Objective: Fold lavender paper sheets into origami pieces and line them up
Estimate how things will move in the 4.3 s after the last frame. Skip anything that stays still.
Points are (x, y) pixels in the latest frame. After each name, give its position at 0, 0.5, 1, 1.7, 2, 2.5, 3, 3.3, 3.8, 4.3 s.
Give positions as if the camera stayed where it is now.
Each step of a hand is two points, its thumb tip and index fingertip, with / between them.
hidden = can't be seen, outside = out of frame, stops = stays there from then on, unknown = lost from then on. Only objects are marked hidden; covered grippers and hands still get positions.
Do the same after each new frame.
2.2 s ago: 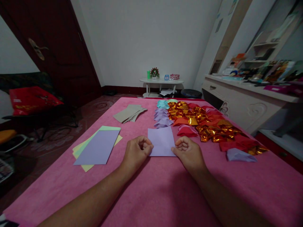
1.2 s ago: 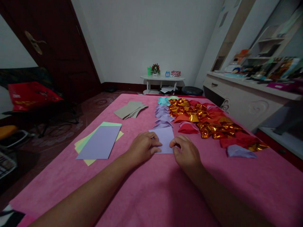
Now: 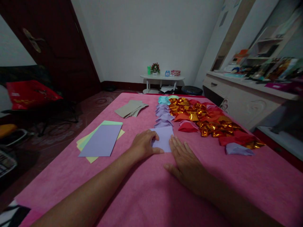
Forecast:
lavender paper sheet: (163, 139) (161, 138) (163, 135) (161, 137) (163, 135) (163, 138) (158, 137) (161, 135) (162, 138) (165, 131)
left hand: (162, 153)/(157, 140) (151, 141)/(155, 139) (166, 149)/(162, 147) (156, 141)/(152, 141) (150, 134)/(145, 138) (159, 138)/(157, 145) (149, 132)/(146, 137) (148, 133)/(147, 136) (151, 131)/(153, 129) (159, 141)/(151, 122)
right hand: (166, 165)/(170, 143) (169, 153)/(161, 144) (167, 147)/(163, 149) (174, 143)/(169, 143) (175, 141)/(172, 141) (165, 153)/(168, 158) (181, 137)/(172, 128) (178, 137)/(175, 124) (173, 138)/(168, 137) (173, 140)/(169, 130)

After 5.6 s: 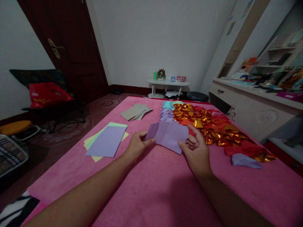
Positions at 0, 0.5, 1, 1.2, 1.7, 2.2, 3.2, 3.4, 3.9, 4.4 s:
lavender paper sheet: (168, 136) (168, 147) (162, 132) (165, 137) (157, 144) (162, 151) (159, 150) (160, 150) (159, 148) (165, 151)
left hand: (157, 141)/(156, 140) (155, 142)/(152, 142) (153, 131)/(155, 128) (145, 126)/(148, 122) (153, 134)/(151, 127) (158, 141)/(159, 138) (152, 137)/(155, 135) (153, 137)/(155, 135) (155, 137)/(156, 134) (164, 150)/(163, 136)
right hand: (180, 141)/(187, 126) (180, 143)/(182, 145) (177, 148)/(173, 145) (179, 150)/(171, 145) (165, 159)/(163, 146) (168, 150)/(168, 139) (175, 141)/(179, 127) (174, 143)/(169, 135) (175, 143)/(173, 132) (171, 149)/(171, 137)

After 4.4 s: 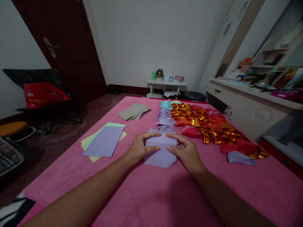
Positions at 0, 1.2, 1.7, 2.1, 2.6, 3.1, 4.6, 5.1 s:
left hand: (161, 148)/(160, 135) (160, 144)/(159, 140) (158, 141)/(158, 140) (158, 141)/(160, 137) (156, 145)/(159, 142) (160, 146)/(162, 143) (160, 143)/(161, 147) (161, 145)/(163, 148)
right hand: (168, 148)/(168, 136) (168, 144)/(166, 140) (169, 144)/(167, 142) (172, 143)/(171, 142) (171, 143)/(169, 143) (171, 144)/(168, 143) (170, 146)/(169, 141) (173, 144)/(175, 147)

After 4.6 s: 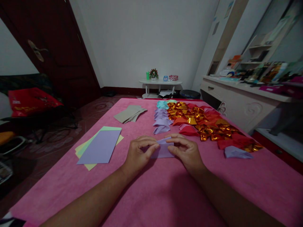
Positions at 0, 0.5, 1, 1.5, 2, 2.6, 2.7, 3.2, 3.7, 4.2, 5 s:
lavender paper sheet: (163, 149) (164, 149) (164, 148) (166, 148) (167, 148) (171, 154) (172, 156) (172, 160) (172, 161) (167, 165) (170, 160)
left hand: (158, 145)/(160, 148) (159, 146)/(161, 150) (160, 146)/(163, 150) (155, 142)/(158, 145) (155, 141)/(155, 146) (157, 145)/(152, 148) (157, 148)/(159, 148) (158, 160)/(169, 149) (158, 160)/(169, 148) (160, 157)/(166, 154) (160, 151)/(163, 150)
right hand: (168, 147)/(167, 142) (171, 145)/(173, 148) (170, 144)/(174, 147) (176, 139)/(181, 143) (179, 137)/(182, 141) (177, 139)/(182, 143) (176, 140)/(182, 143) (174, 144)/(177, 144) (174, 144)/(176, 145) (171, 151)/(168, 153) (174, 146)/(177, 146)

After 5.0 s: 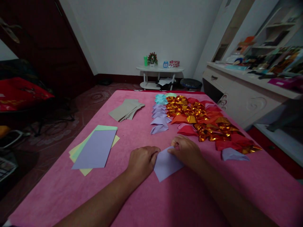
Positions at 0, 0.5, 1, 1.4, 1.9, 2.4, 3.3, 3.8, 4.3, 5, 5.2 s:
lavender paper sheet: (167, 163) (169, 156) (168, 155) (164, 151) (164, 154) (164, 161) (159, 158) (165, 138) (155, 136) stops
left hand: (156, 155)/(160, 153) (155, 150)/(153, 156) (159, 147)/(156, 149) (154, 147)/(152, 155) (154, 147)/(153, 152) (166, 150)/(162, 149) (156, 144)/(157, 149) (151, 138)/(156, 145) (154, 138)/(161, 149) (160, 152)/(164, 145) (161, 152)/(164, 146)
right hand: (172, 148)/(175, 148) (174, 142)/(178, 145) (174, 140)/(176, 143) (158, 156)/(158, 142) (166, 147)/(164, 137) (166, 148)/(166, 153) (168, 147)/(173, 154) (175, 144)/(177, 149) (167, 152)/(166, 149) (167, 152)/(163, 146) (168, 151)/(163, 146)

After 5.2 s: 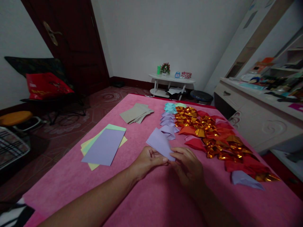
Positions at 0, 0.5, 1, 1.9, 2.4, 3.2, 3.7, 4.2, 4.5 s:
lavender paper sheet: (161, 144) (161, 145) (166, 153) (167, 157) (166, 160) (161, 167) (165, 168) (165, 169) (161, 161)
left hand: (168, 161)/(171, 155) (167, 156)/(171, 156) (167, 158)/(163, 136) (160, 149)/(159, 153) (161, 154)/(158, 160) (162, 155)/(165, 154) (163, 171)/(170, 154) (165, 159)/(164, 153) (158, 147)/(156, 137)
right hand: (174, 161)/(170, 155) (178, 158)/(171, 156) (182, 156)/(179, 162) (186, 153)/(182, 148) (175, 159)/(176, 147) (175, 155)/(176, 144) (171, 158)/(171, 150) (173, 155)/(171, 150) (174, 153)/(176, 147)

